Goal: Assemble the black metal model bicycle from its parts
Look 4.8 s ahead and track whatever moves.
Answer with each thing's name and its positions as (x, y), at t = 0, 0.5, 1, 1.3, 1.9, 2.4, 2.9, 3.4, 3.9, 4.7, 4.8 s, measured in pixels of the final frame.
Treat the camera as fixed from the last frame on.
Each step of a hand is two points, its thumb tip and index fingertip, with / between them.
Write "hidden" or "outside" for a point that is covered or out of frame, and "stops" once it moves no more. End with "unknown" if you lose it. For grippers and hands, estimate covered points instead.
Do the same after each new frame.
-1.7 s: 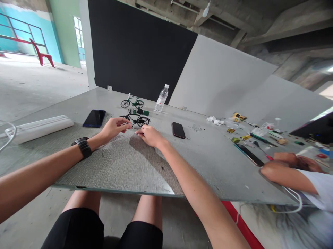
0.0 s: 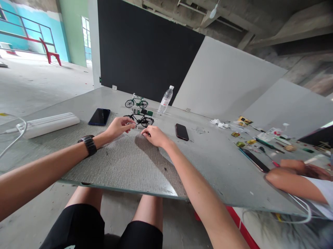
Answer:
right hand: (144, 133)/(141, 135) (145, 135)/(141, 135) (145, 135)/(141, 136) (144, 136)/(140, 136) (144, 136)/(140, 136) (143, 136)/(139, 136) (143, 136)/(139, 136) (143, 136)/(140, 136) (143, 129)/(139, 130) stops

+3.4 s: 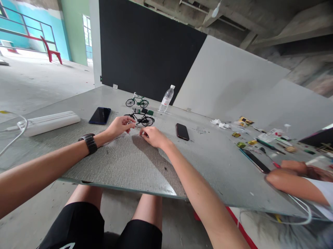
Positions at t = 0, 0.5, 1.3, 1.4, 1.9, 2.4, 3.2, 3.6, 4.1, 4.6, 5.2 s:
right hand: (143, 135)/(140, 136) (144, 129)/(139, 129) (141, 128)/(137, 127) (141, 128)/(137, 127) (141, 128)/(137, 127) (141, 128)/(138, 126) (142, 126)/(140, 124) (142, 127)/(140, 125) (140, 126)/(138, 125) stops

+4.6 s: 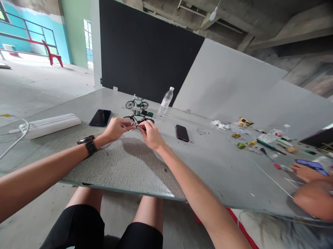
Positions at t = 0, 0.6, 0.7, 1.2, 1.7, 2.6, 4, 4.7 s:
right hand: (140, 128)/(137, 128) (139, 129)/(139, 128) (140, 128)/(138, 128) (138, 127)/(139, 131) (142, 127)/(138, 127) (142, 126)/(138, 126) (140, 126)/(138, 128) (149, 129)/(150, 131)

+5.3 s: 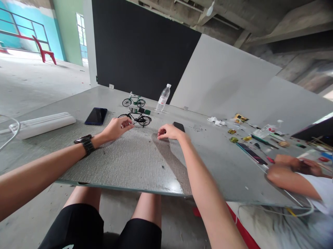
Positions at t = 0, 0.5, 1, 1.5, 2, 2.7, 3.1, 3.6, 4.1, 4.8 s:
small black screwdriver: hidden hidden hidden hidden hidden hidden hidden hidden (149, 124) (140, 127)
right hand: (158, 138)/(159, 137) (152, 129)/(155, 129) (139, 125)/(141, 123) (139, 126)/(140, 123) (134, 126)/(139, 120) (141, 121)/(144, 120) (156, 137)/(160, 136) (158, 137)/(160, 137) (147, 124)/(146, 126) (136, 127)/(136, 126)

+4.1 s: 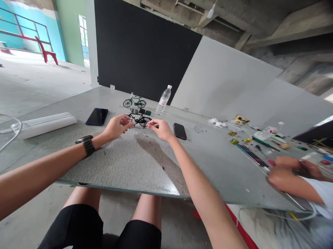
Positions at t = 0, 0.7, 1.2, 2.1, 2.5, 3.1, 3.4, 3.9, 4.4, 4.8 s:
small black screwdriver: (149, 125) (141, 128) (141, 127) (141, 128) (155, 122) (160, 131) (159, 130) (165, 134) stops
left hand: (135, 124)/(131, 123) (136, 126)/(127, 124) (135, 124)/(126, 124) (136, 125)/(126, 122) (136, 126)/(131, 123) (137, 128)/(136, 128) (136, 129)/(137, 127) (137, 129)/(136, 128) (137, 130)/(135, 126) (136, 125)/(134, 124)
right hand: (147, 125)/(147, 127) (136, 128)/(136, 127) (136, 127)/(139, 127) (133, 128)/(139, 127) (150, 123)/(154, 121) (160, 132)/(159, 131) (160, 131)/(158, 130) (139, 133)/(136, 126) (138, 128)/(138, 126) (136, 130)/(134, 128)

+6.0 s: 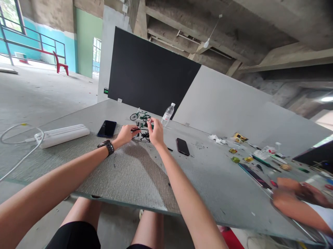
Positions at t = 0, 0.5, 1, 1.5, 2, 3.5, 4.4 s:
small silver bicycle part: (148, 121) (143, 124) (141, 124) (140, 124) (139, 124) (140, 127) hidden
right hand: (149, 122)/(147, 120) (144, 125)/(142, 124) (144, 127)/(139, 123) (142, 128)/(139, 122) (142, 127)/(139, 124) (142, 129)/(140, 126) (148, 134)/(150, 130)

